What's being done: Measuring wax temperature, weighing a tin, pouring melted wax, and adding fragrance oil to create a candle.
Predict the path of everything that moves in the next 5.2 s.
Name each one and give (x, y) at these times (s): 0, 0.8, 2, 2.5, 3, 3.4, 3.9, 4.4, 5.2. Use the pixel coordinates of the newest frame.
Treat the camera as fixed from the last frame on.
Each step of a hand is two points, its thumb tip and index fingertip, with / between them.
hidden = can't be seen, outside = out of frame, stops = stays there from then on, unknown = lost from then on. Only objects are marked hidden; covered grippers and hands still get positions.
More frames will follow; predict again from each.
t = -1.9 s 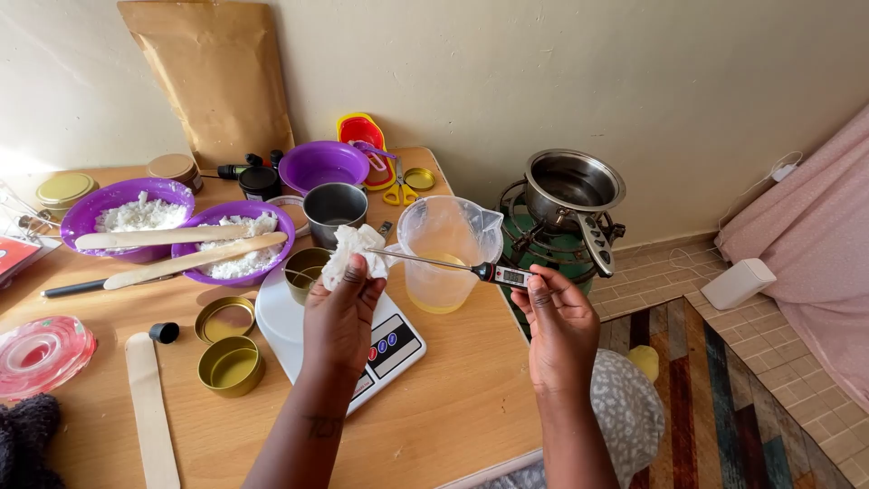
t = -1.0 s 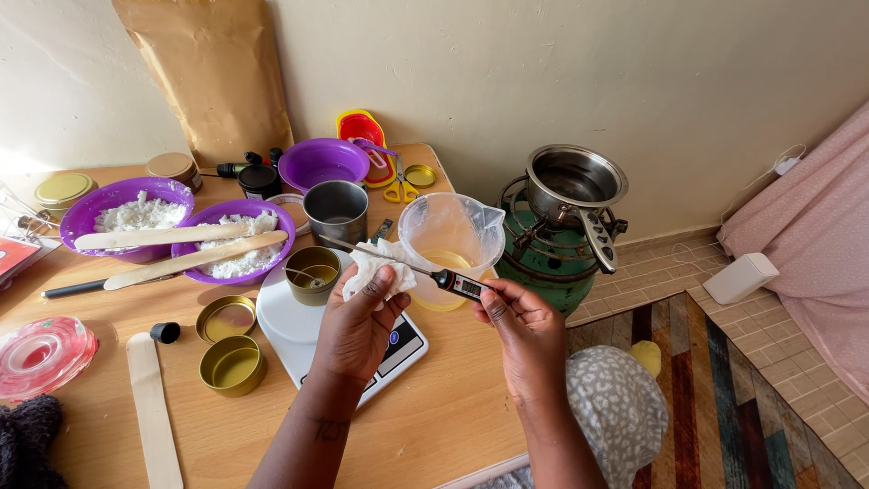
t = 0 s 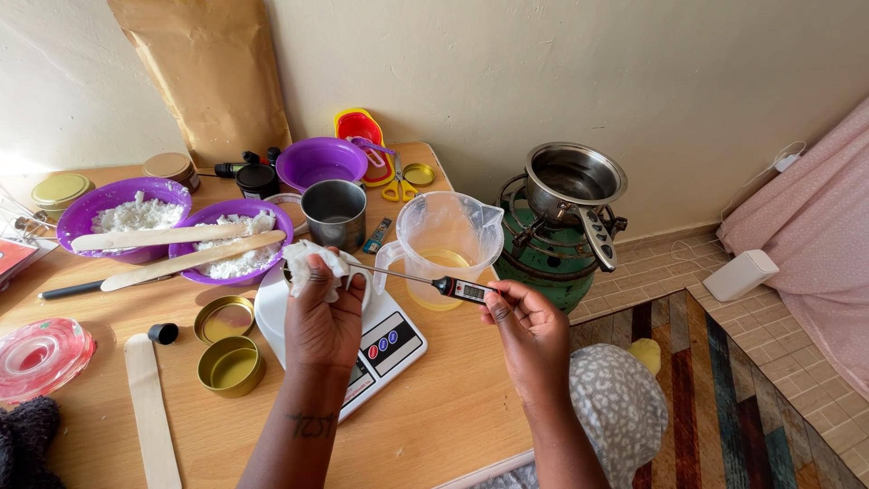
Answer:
digital probe thermometer: (444, 285) (209, 268) (125, 338) stops
crumpled white tissue: (314, 268) (189, 300) (83, 378) stops
clear plastic measuring jug: (444, 246) (447, 245) (443, 216) stops
white digital kitchen scale: (361, 331) (361, 331) (361, 331) (344, 329) (378, 352) (395, 349) (376, 326) (371, 317) (371, 324)
gold candle tin with wick: (288, 274) (288, 274) (288, 274) (317, 273) (356, 290) (380, 287) (366, 270) stops
left hand: (315, 255)/(315, 248) (226, 274)/(233, 312) (314, 298)/(274, 284) (272, 303)/(253, 302) (290, 341)/(284, 330) (299, 309)/(311, 306) (286, 277)/(306, 271) (288, 277)/(313, 269) (290, 276)/(315, 270)
right hand: (491, 295)/(490, 285) (425, 306)/(413, 296) (444, 269)/(437, 257) (404, 312)/(395, 290) (433, 348)/(426, 322) (452, 346)/(446, 318) (429, 354)/(415, 323) (412, 370)/(399, 357) (402, 374)/(397, 367)

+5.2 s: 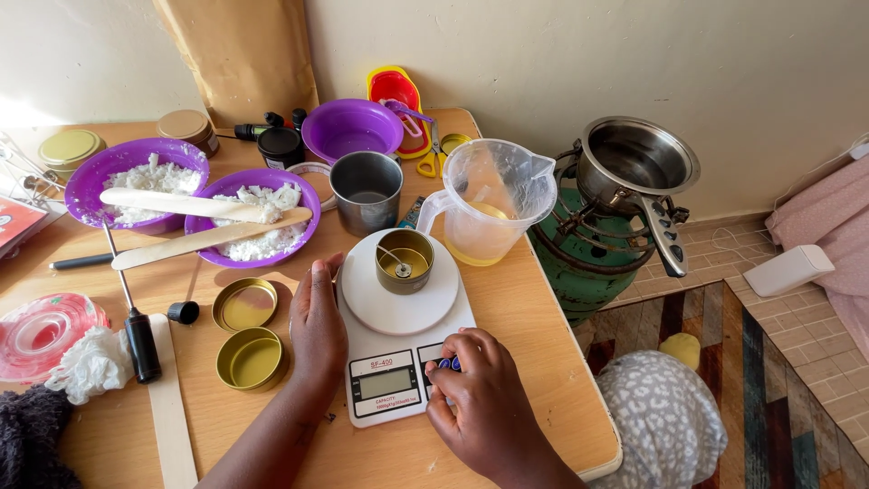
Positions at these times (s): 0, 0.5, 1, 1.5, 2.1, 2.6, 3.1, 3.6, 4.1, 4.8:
right hand: (438, 386)/(431, 376) (457, 372)/(445, 353) (481, 377)/(468, 359) (479, 373)/(468, 359) (471, 365)/(461, 351) (478, 364)/(469, 349) (464, 384)/(460, 383) (467, 379)/(458, 367) (468, 376)/(458, 364) (483, 369)/(472, 353)

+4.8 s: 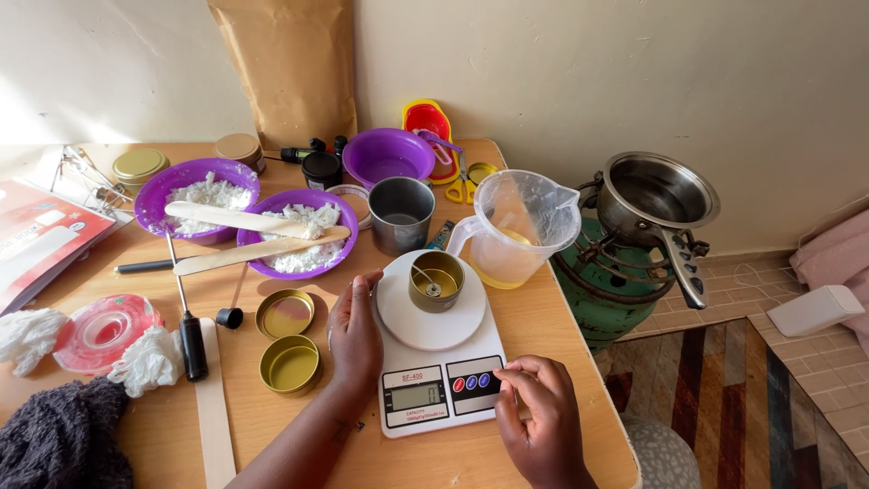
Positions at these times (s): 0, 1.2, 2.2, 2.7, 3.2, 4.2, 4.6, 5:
left hand: (356, 281)/(383, 275) (358, 281)/(380, 273) (381, 294)/(382, 275) stops
right hand: (507, 386)/(497, 370) (486, 284)/(480, 254) (479, 398)/(471, 378) (466, 405)/(458, 390) (474, 402)/(460, 388) (512, 397)/(500, 378) (505, 402)/(490, 381) (502, 401)/(488, 379)

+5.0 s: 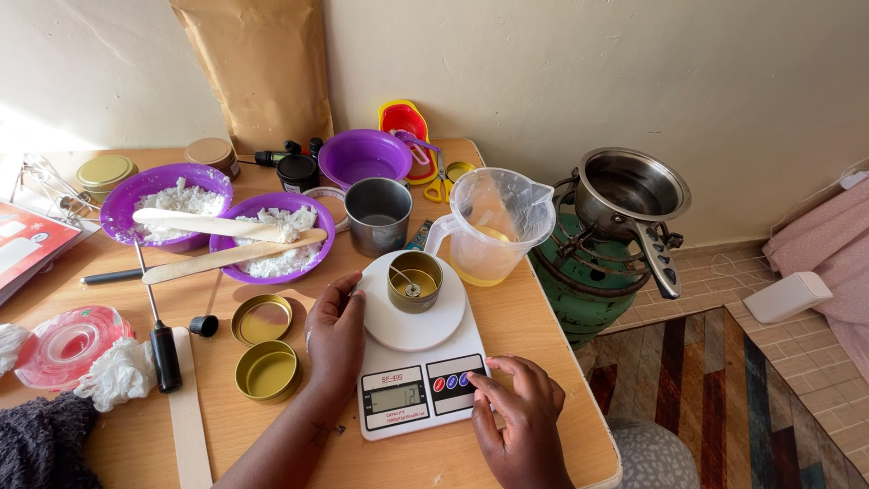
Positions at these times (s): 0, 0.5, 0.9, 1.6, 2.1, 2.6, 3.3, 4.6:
right hand: (481, 398)/(468, 376) (481, 399)/(466, 378) (476, 398)/(462, 386) (468, 394)/(473, 407) (470, 398)/(466, 397) (488, 323)/(475, 310) (500, 259)/(494, 242) (466, 265)/(461, 238)

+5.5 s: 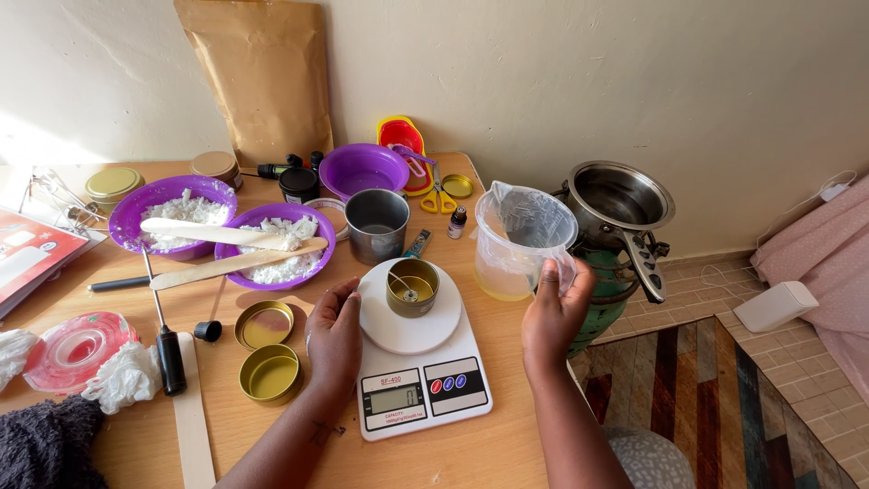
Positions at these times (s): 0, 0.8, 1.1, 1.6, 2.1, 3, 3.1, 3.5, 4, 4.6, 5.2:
clear plastic measuring jug: (520, 242) (517, 249) (520, 252) (519, 239) (508, 239) (492, 243) (492, 239) (500, 233) (496, 237) (495, 239) (504, 242)
left hand: (353, 299)/(356, 281) (351, 299)/(353, 280) (347, 300)/(349, 281) (346, 296)/(353, 281) (346, 295)/(354, 282) (347, 298)/(352, 281) (347, 298)/(351, 281) (386, 275)/(377, 254) (396, 275)/(378, 276) (386, 278)/(384, 277) (400, 277)/(399, 274)
right hand: (549, 264)/(560, 260) (565, 259)/(574, 248) (581, 246)/(584, 234) (590, 204)/(578, 192) (559, 193)/(547, 186) (515, 203)/(507, 178) (519, 204)/(513, 179) (537, 192)/(533, 166) (531, 198)/(528, 173) (526, 199)/(522, 176) (526, 204)/(520, 179)

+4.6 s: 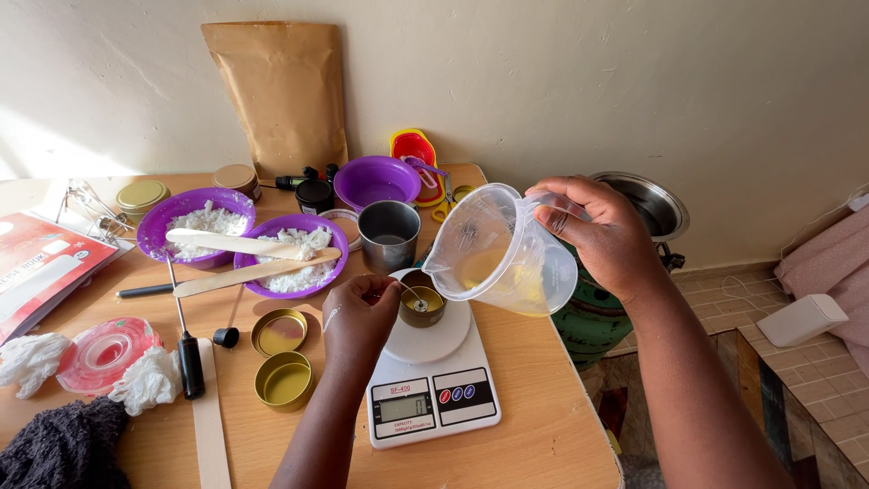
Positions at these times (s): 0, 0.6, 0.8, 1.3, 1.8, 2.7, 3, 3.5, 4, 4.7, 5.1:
left hand: (395, 287)/(393, 286) (409, 286)/(408, 283) (412, 285)/(412, 280) stops
right hand: (530, 211)/(527, 189) (530, 216)/(526, 191) (526, 217)/(523, 193) (515, 220)/(510, 195) (510, 217)/(503, 195) (520, 216)/(512, 191) (513, 210)/(505, 185) (513, 211)/(502, 188) (499, 210)/(492, 183) (478, 211)/(467, 186) (480, 213)/(470, 188)

